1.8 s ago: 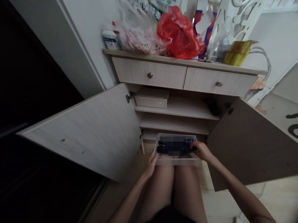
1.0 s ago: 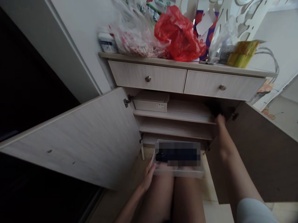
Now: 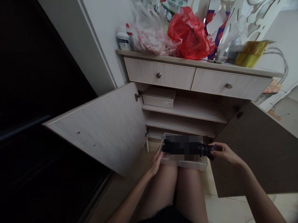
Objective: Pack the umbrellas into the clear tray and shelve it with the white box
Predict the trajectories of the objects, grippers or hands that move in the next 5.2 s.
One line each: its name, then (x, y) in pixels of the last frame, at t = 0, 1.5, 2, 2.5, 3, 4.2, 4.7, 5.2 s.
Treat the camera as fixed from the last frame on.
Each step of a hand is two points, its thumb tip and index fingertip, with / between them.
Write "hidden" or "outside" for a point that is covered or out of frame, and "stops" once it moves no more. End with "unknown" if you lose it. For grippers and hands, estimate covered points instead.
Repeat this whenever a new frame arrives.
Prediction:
clear plastic tray: hidden (182, 152) (182, 151) (182, 151) (209, 137) hidden hidden hidden
white box: (159, 98) (159, 98) (171, 104) (172, 105) (156, 113) (177, 124) (184, 109) (185, 108)
dark plaid folded umbrella: (189, 149) (181, 155) (181, 155) (181, 155) (181, 155) hidden hidden hidden
right hand: (210, 153)/(208, 148) (203, 149)/(196, 147) (203, 148)/(195, 147) (203, 149)/(198, 148) (231, 144)/(227, 140) unknown

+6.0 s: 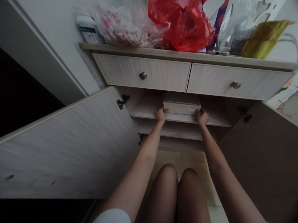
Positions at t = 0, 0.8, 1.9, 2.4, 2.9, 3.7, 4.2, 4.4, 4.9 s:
left cabinet door: (72, 149) (72, 149) hidden (116, 149) (147, 130) (150, 124) (150, 123) (150, 126) (150, 126)
right cabinet door: (263, 161) (263, 161) hidden (238, 151) (218, 135) (217, 129) (218, 129) (220, 132) (220, 132)

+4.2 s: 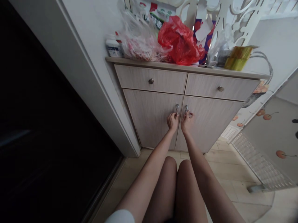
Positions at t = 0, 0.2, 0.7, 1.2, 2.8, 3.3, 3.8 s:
left cabinet door: (154, 120) (154, 121) (154, 121) (154, 121) (103, 142) (90, 139) (90, 139)
right cabinet door: (209, 124) (210, 126) (210, 126) (209, 125) hidden (249, 152) (249, 152)
left hand: (178, 116)/(178, 115) (175, 117)/(172, 112) (168, 129)/(167, 120) (180, 113)/(179, 111) (65, 159)/(66, 157) (174, 111)/(173, 105) (168, 109)/(169, 102)
right hand: (185, 115)/(187, 111) (189, 119)/(194, 112) (194, 132)/(195, 121) (184, 112)/(184, 112) unknown

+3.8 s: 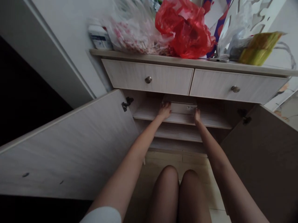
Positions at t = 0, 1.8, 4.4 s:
white box: (181, 105) (151, 107) (151, 107)
navy folded umbrella: hidden (185, 107) (214, 116)
left hand: (170, 111)/(170, 103) (154, 108)/(153, 105) (154, 109)/(153, 105)
right hand: (195, 107)/(194, 106) (200, 107)/(197, 113) (208, 111)/(221, 108)

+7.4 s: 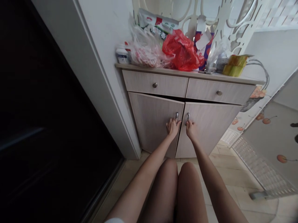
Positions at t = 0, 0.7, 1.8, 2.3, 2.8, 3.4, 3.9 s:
left cabinet door: (157, 125) (157, 123) (156, 126) (156, 126) (156, 127) (155, 128) (143, 133)
right cabinet door: (209, 130) (209, 127) (212, 131) (212, 131) (210, 130) (213, 135) (220, 139)
left hand: (179, 121)/(177, 122) (178, 121)/(178, 120) (167, 112)/(171, 125) (174, 109)/(176, 122) unknown

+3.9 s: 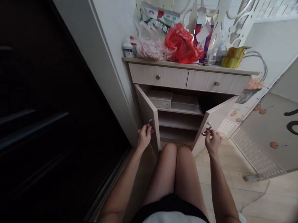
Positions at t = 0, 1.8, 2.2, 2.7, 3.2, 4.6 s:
clear plastic tray: (185, 103) (185, 103) (185, 102) (189, 104) (183, 136) (181, 142)
left cabinet door: (148, 118) (115, 121) stops
right cabinet door: (214, 124) (244, 137) stops
left hand: (151, 127)/(151, 130) (135, 110)/(133, 107) (175, 103)/(176, 105) (178, 107)/(178, 109) (166, 142)/(169, 144) (162, 146)/(163, 142)
right hand: (208, 130)/(206, 131) (226, 115)/(225, 114) (195, 106)/(194, 105) (203, 110)/(202, 111) (203, 149)/(198, 148) (203, 108)/(203, 109)

